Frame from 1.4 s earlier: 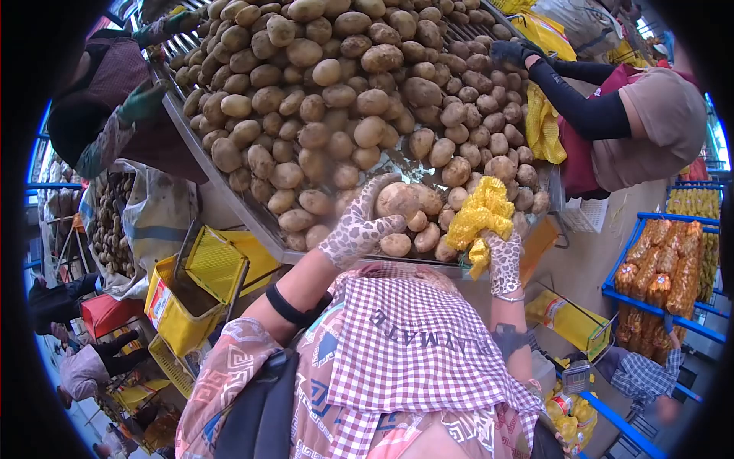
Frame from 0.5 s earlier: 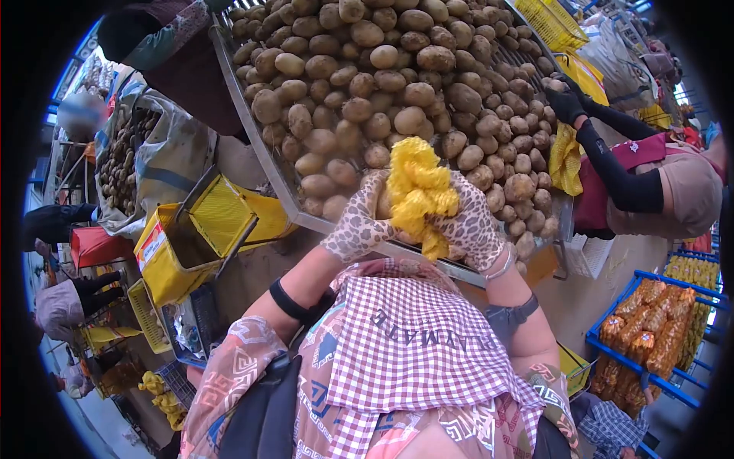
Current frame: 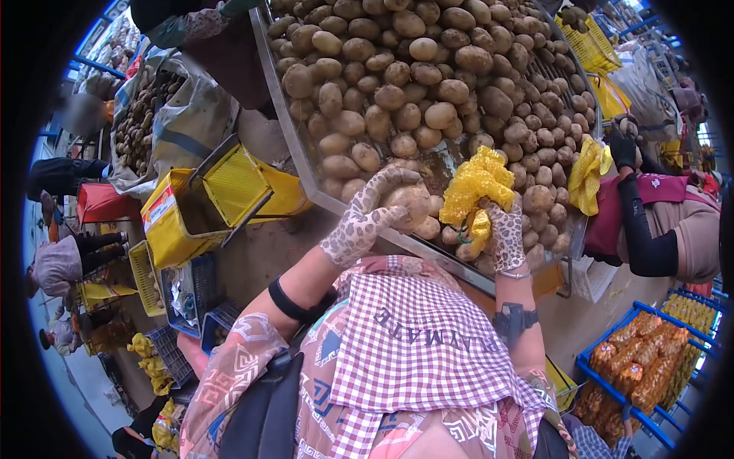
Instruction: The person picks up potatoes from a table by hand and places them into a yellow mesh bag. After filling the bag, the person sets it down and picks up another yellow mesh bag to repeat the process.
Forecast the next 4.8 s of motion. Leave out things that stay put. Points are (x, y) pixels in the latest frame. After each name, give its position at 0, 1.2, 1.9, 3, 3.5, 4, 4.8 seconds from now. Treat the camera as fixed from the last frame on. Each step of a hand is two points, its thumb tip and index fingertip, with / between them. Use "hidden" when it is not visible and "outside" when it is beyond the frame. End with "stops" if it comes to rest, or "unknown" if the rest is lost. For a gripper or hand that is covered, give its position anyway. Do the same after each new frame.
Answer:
crumpled yellow mesh bag: (476, 193) (476, 210) (476, 212) (474, 216) (486, 215) (520, 358) (508, 364)
large round potato: (406, 205) (403, 201) (403, 203) (323, 192) (257, 200) (466, 227) hidden
left hand: (413, 210)/(415, 174) (398, 203)/(408, 176) (405, 184)/(411, 172) (300, 184)/(330, 179) (238, 190)/(257, 178) (471, 237)/(477, 215) (534, 256)/(545, 239)
right hand: (481, 197)/(485, 182) (482, 212)/(482, 203) (479, 218)/(486, 209) (466, 205)/(468, 198) (488, 212)/(491, 207) (509, 369)/(509, 367) (502, 367)/(501, 364)

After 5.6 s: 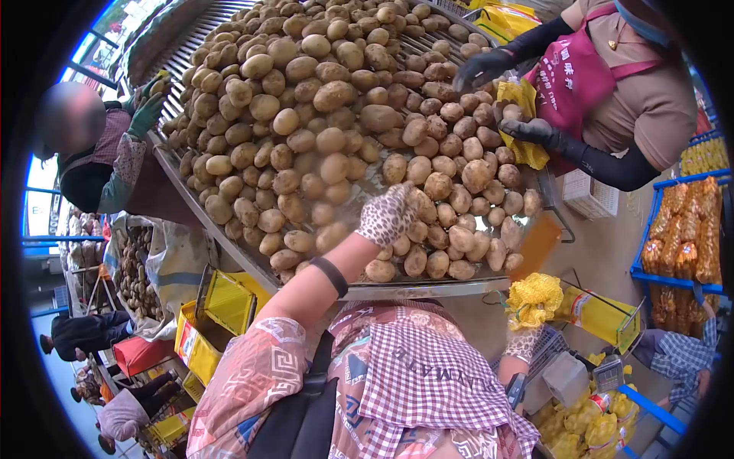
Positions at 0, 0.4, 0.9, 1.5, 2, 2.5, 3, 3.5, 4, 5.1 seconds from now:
crumpled yellow mesh bag: (533, 299) (528, 296) (526, 302) (473, 238) (382, 214) (377, 225) (414, 227) (436, 223) (454, 246) (324, 231)
smooth oval potato: (421, 205) (422, 207) (423, 209) (426, 213) (380, 231) (334, 249) (293, 266) (237, 297) hidden hidden
left hand: (417, 206)/(412, 187) (424, 180)/(434, 152) (419, 172)/(420, 151) (424, 208)/(435, 191) (362, 200)/(393, 198) (345, 198)/(384, 201) (269, 248)/(305, 240) (220, 291)/(219, 292) (344, 181)/(327, 154) (316, 214)/(341, 211)
right hand: (532, 289)/(526, 289) (534, 302)/(530, 294) (530, 308)/(530, 299) (470, 258)/(496, 228) (397, 229)/(410, 194) (388, 240)/(398, 209) (413, 238)/(421, 217) (438, 226)/(446, 212) (456, 248)/(470, 233) (352, 245)/(327, 222)

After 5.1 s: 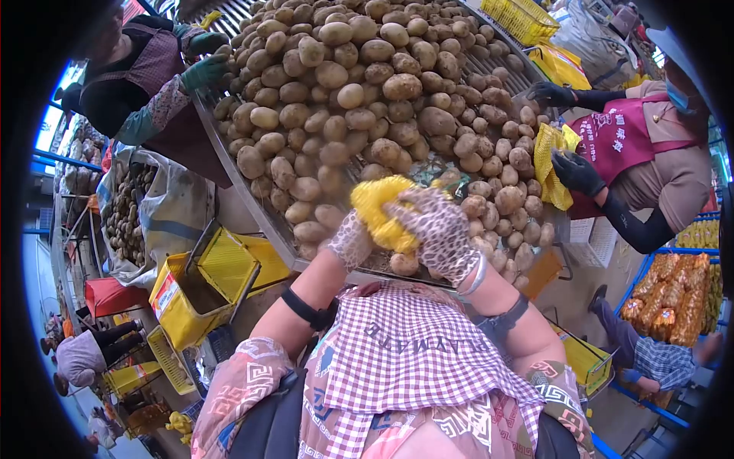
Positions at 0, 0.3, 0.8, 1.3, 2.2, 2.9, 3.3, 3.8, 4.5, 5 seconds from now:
crumpled yellow mesh bag: (384, 211) (375, 223) (497, 228) (485, 242) (496, 265) (502, 257) (498, 264) (486, 195) (473, 193) (392, 234)
large brown potato: (437, 122) (437, 122) (437, 122) (437, 122) (437, 122) (453, 166) (470, 176) (451, 184) (412, 198) (340, 227)
left hand: (369, 193)/(390, 198) (342, 198)/(369, 200) (219, 258)/(226, 259) (390, 163)/(386, 135) (438, 193)/(438, 181) (444, 151)/(445, 126) (473, 189)/(483, 161) (471, 177)/(487, 184) (392, 179)/(432, 186) (319, 212)/(351, 209)
right hand: (405, 231)/(393, 203) (395, 240)/(382, 218) (499, 238)/(509, 229) (483, 249)/(501, 239) (496, 270)/(509, 264) (504, 261)/(517, 257) (499, 267)/(511, 258) (488, 224)/(494, 191) (474, 213)/(492, 182) (400, 251)/(395, 232)

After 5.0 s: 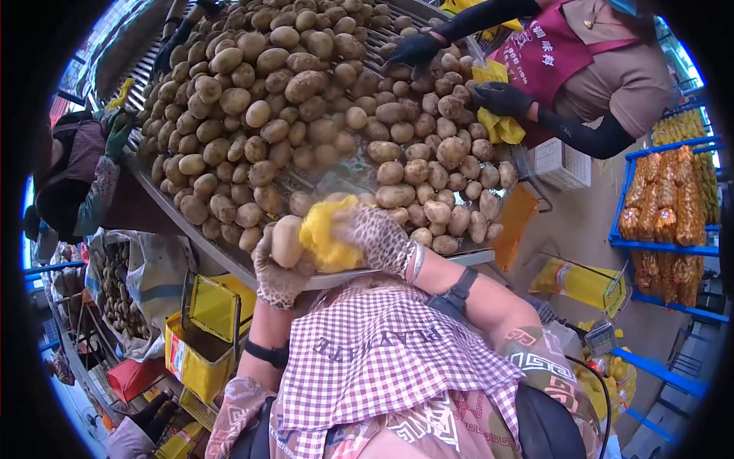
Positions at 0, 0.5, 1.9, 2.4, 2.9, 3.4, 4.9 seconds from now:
crumpled yellow mesh bag: (329, 232) (456, 188) (492, 254) (489, 246) (510, 275) (509, 270) (494, 224)
large brown potato: (287, 241) (213, 318) hidden hidden hidden hidden hidden
mottled potato: hidden hidden (363, 176) (351, 166) (356, 186) (305, 182) hidden
left hand: (258, 235)/(287, 221) (201, 315)/(206, 310) (365, 189)/(353, 165) (343, 158)/(360, 159) (366, 252)/(348, 195) (428, 236)/(420, 186) (331, 233)/(337, 205)
right hand: (344, 245)/(331, 229) (462, 191)/(461, 185) (496, 256)/(496, 251) (493, 250)/(499, 244) (516, 280)/(522, 278) (514, 273)/(516, 270) (496, 230)/(497, 226)

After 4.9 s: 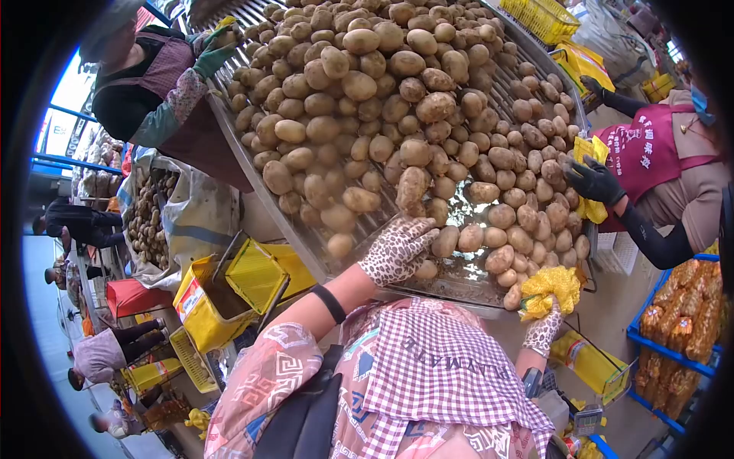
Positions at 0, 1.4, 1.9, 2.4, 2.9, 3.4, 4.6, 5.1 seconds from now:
crumpled yellow mesh bag: (550, 290) (456, 234) (444, 229) (434, 230) (469, 234) (473, 236) (365, 250) (460, 244)
long pale potato: (412, 187) (431, 225) (421, 220) (406, 238) (359, 271) hidden hidden hidden
oval brown potato: hidden (361, 198) (361, 198) (361, 198) (361, 198) (361, 198) (330, 255) hidden
left hand: (421, 254)/(437, 232) (428, 207)/(449, 209) (422, 209)/(436, 198) (407, 203)/(439, 207) (342, 257)/(369, 247) (300, 243)/(297, 213) (309, 237)/(333, 238) (240, 252)/(233, 247)
right hand: (552, 297)/(552, 293) (455, 247)/(470, 221) (449, 245)/(449, 220) (441, 244)/(447, 217) (466, 240)/(479, 223) (473, 244)/(483, 232) (371, 260)/(370, 239) (462, 251)/(470, 239)

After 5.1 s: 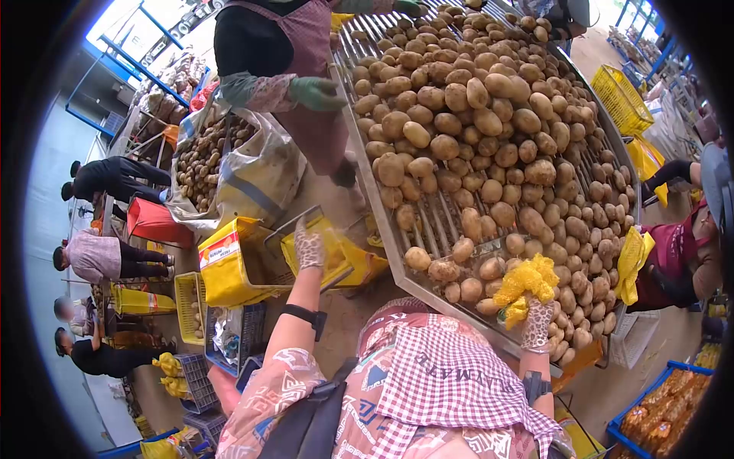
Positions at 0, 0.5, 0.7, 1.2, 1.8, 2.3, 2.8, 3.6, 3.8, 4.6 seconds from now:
crumpled yellow mesh bag: (526, 286) (534, 293) (507, 249) (492, 258) (506, 266) (526, 283) (523, 252) (498, 261) (499, 264) (450, 182)
oval tan potato: hidden (418, 182) (464, 219) (432, 229) (395, 241) hidden hidden hidden hidden hidden
pale oblong potato: hidden hidden hidden hidden hidden hidden (431, 166) (310, 208) hidden hidden
round tan potato: hidden hidden hidden hidden hidden hidden hidden (450, 162) (450, 162) (428, 185)
left hand: (321, 223)/(313, 215) (416, 169)/(421, 160) (458, 195)/(480, 199) (467, 229)/(479, 237) (385, 221)/(404, 222) (389, 160)/(391, 139) (422, 150)/(440, 158) (337, 220)/(331, 220) (373, 184)/(363, 186) (408, 160)/(439, 169)
right hand: (527, 292)/(534, 285) (529, 295)/(546, 287) (503, 274)/(518, 251) (500, 264)/(505, 244) (503, 275)/(511, 261) (522, 286)/(530, 280) (515, 261)/(531, 249) (498, 261)/(503, 253) (499, 266)/(507, 258) (459, 204)/(470, 171)

